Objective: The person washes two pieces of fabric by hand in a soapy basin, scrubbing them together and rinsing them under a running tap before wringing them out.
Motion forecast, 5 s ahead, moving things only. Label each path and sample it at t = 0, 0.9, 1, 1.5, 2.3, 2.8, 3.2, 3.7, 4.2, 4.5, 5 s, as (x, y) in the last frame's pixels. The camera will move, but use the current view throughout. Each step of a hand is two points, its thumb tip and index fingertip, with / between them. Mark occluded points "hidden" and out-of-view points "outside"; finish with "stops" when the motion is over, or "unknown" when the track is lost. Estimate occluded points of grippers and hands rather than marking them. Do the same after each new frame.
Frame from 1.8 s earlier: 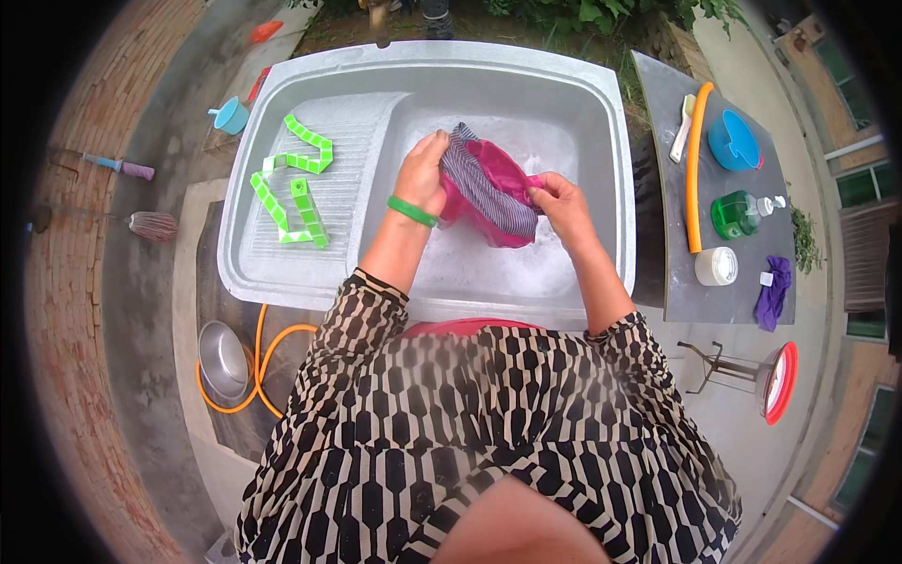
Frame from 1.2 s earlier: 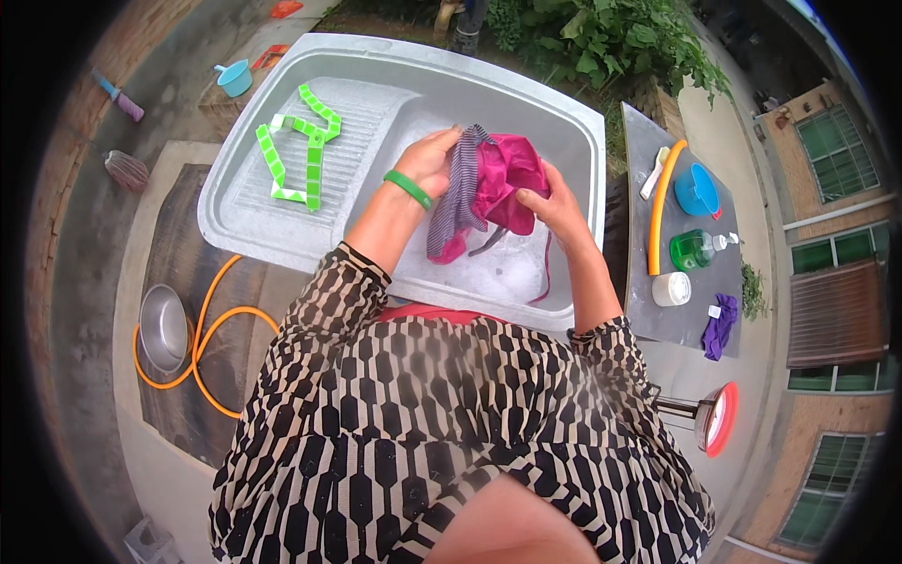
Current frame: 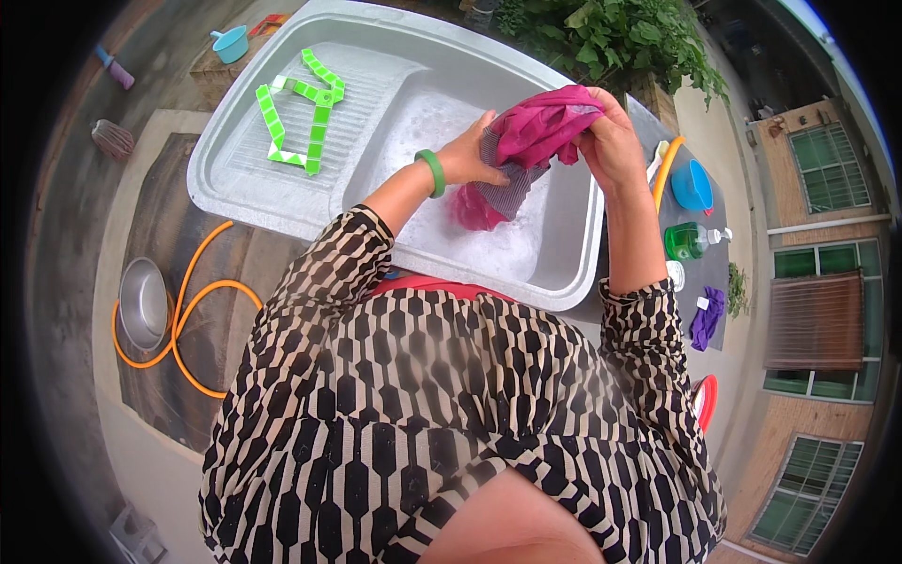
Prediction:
pink fabric with striped trim: (524, 145) (539, 137) (545, 142) (486, 179) (532, 184) (533, 181) (486, 198) (466, 190) (459, 190) (449, 157) (436, 145)
left hand: (504, 179)/(500, 116) (512, 79)/(533, 82) (516, 78)/(540, 82) (453, 130)/(467, 132) (520, 118)/(559, 120) (521, 105)/(522, 106) (509, 141)/(506, 138) (467, 128)/(469, 131) (453, 171)/(462, 156) (439, 151)/(441, 134) (425, 141)/(421, 124)
right hand: (579, 108)/(570, 95) (508, 211)/(470, 219) (520, 195)/(478, 197) (521, 166)/(502, 162) (535, 182)/(493, 183) (529, 188)/(520, 188) (480, 194)/(475, 188) (473, 204)/(484, 191) (491, 207)/(487, 200) (487, 249)/(488, 228) (481, 229)/(476, 213)

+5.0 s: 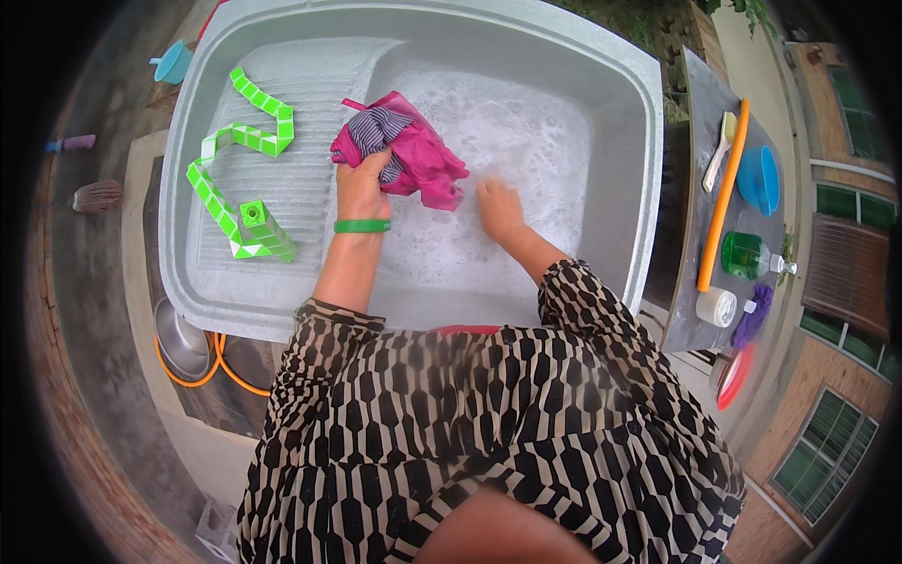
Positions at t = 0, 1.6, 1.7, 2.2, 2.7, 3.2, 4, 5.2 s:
pink fabric with striped trim: (402, 149) (420, 157) (419, 156) (416, 156) (415, 158) (414, 158) (448, 173) (483, 156)
left hand: (386, 149)/(379, 128) (377, 144)/(384, 131) (377, 144)/(384, 131) (378, 147)/(383, 133) (376, 148)/(380, 135) (376, 148)/(380, 135) (443, 133)/(452, 147) (473, 103)/(483, 119)
right hand: (486, 203)/(481, 185) (490, 200)/(495, 187) (488, 197)/(493, 185) (484, 187)/(488, 176) (478, 186)/(479, 179) (496, 180)/(493, 175) (442, 169)/(448, 159) (493, 137)/(497, 136)

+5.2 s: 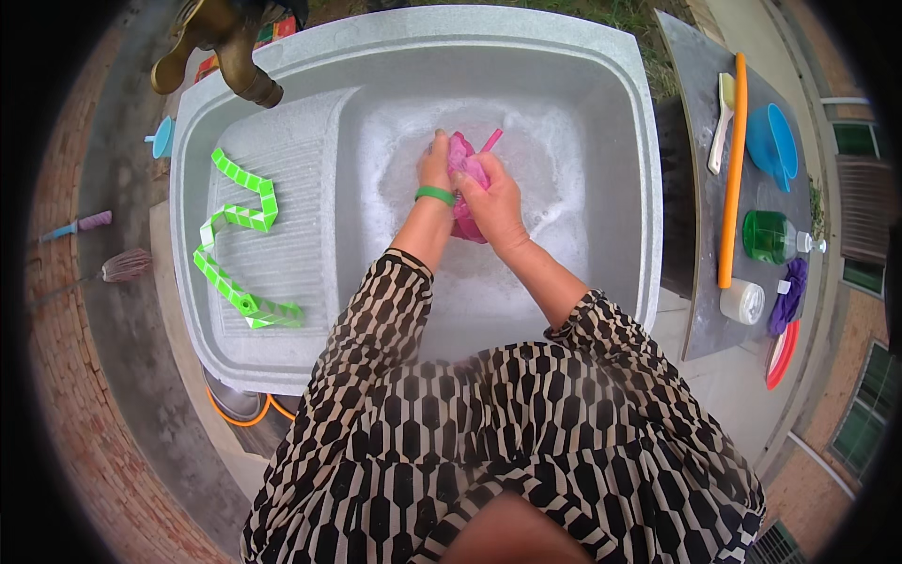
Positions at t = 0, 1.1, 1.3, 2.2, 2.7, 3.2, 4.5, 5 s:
pink fabric with striped trim: (467, 186) (504, 198) (487, 196) (472, 208) (485, 197) (455, 195) (460, 185) (473, 196)
left hand: (445, 132)/(462, 144) (490, 183)/(500, 178) (450, 172)/(454, 178) (434, 208)/(420, 195) (472, 174)/(482, 172) (449, 159)/(466, 163) (459, 159)/(474, 162) (393, 198)/(397, 183)
right hand: (468, 167)/(475, 162) (509, 141)/(520, 139) (502, 165)/(520, 144) (512, 189)/(532, 176) (489, 153)/(490, 159) (461, 170)/(464, 168) (463, 183)/(478, 172) (578, 187)/(578, 185)

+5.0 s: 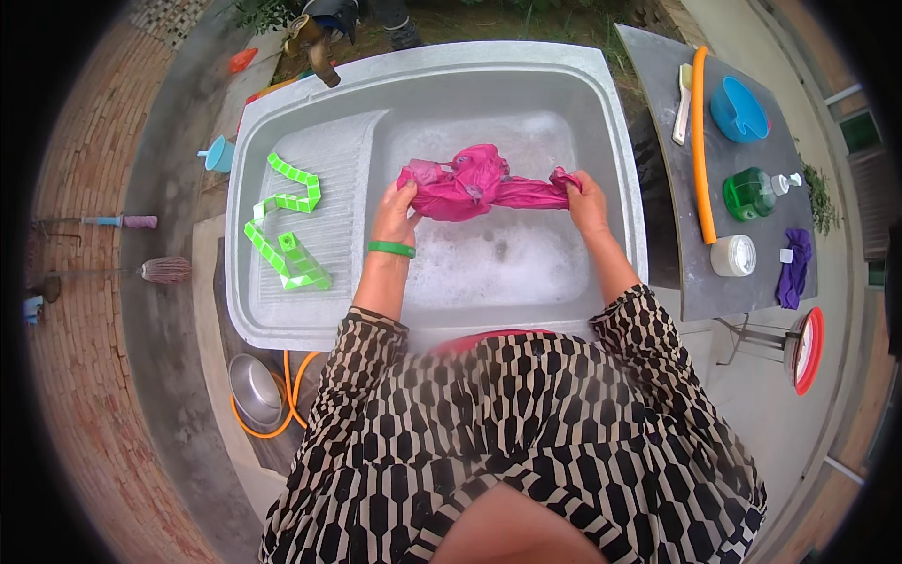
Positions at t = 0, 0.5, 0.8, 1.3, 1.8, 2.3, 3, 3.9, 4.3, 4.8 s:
pink fabric with striped trim: (476, 186) (497, 194) (513, 176) (533, 152) (484, 201) (484, 209) (457, 214) (477, 219) (461, 234) (461, 227)
left hand: (412, 183)/(416, 174) (394, 208)/(398, 211) (483, 221)/(459, 171) (469, 189)/(480, 164) (437, 183)/(484, 163) (432, 196)/(461, 183) (443, 171)/(454, 178) (433, 195)/(472, 173) (450, 164)/(459, 160) (446, 182)/(448, 186)
right hand: (566, 179)/(567, 179) (586, 167)/(583, 158) (540, 112)/(525, 99) (692, 110)/(679, 81) (524, 204)/(485, 228) (535, 188)/(510, 184) (462, 261)/(465, 221) (494, 226)/(471, 223) (456, 264)/(450, 244) (461, 255)/(472, 237)

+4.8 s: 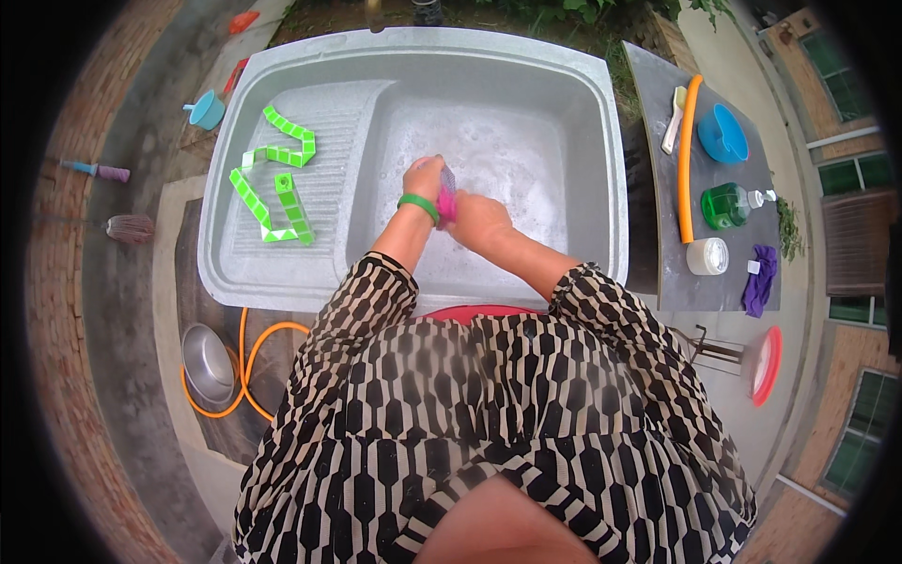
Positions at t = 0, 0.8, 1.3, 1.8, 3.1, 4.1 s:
pink fabric with striped trim: (447, 200) (334, 129) (322, 138) (331, 112) (327, 125) (327, 125)
purple cloth: (760, 279) (765, 277) (763, 288) (782, 212) (497, 187) (487, 188)
left hand: (439, 155)/(440, 160) (329, 129)/(311, 103) (307, 145)/(299, 130) (334, 128)/(311, 106) (482, 161)/(491, 161) (484, 157)/(490, 163)
right hand: (446, 225)/(458, 210) (759, 298)/(770, 293) (784, 299)/(780, 299) (808, 176)/(795, 143) (502, 139)/(510, 142) (495, 142)/(498, 144)

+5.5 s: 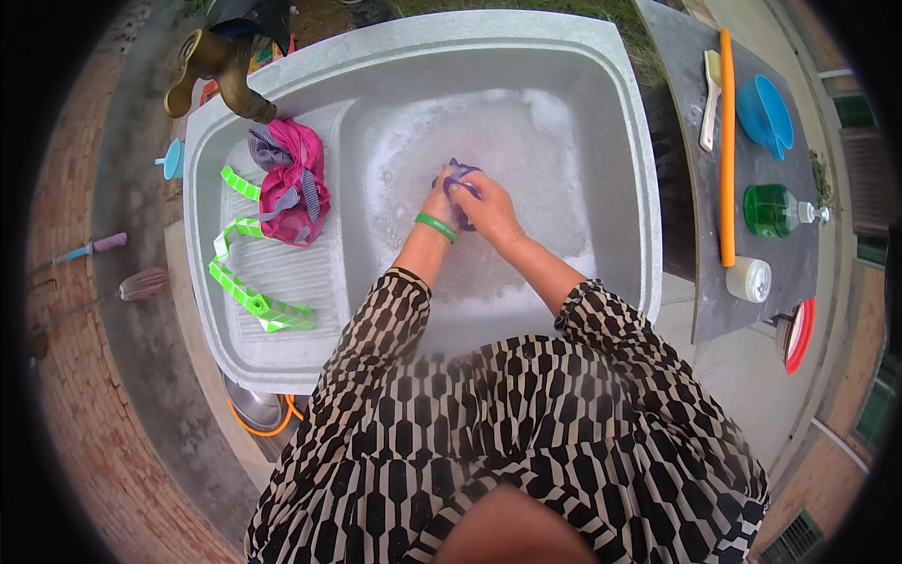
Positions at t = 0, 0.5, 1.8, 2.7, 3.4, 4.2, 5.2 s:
pink fabric with striped trim: (292, 180) (292, 180) (292, 180) (292, 180) (292, 180) (292, 180) (293, 162)
purple cloth: (461, 189) (503, 197) (509, 213) (525, 264) (524, 324) (509, 238) (804, 284)
left hand: (451, 163)/(474, 169) (488, 175)/(503, 179) (476, 214)/(498, 192) (526, 228)/(531, 227) (513, 293)/(529, 292) (525, 256)/(520, 246) (326, 190)/(290, 168)
right hand: (455, 192)/(467, 188) (502, 156)/(510, 155) (619, 205)/(611, 206) (503, 264)/(497, 248) (530, 332)/(512, 337) (526, 234)/(527, 223) (822, 283)/(840, 284)

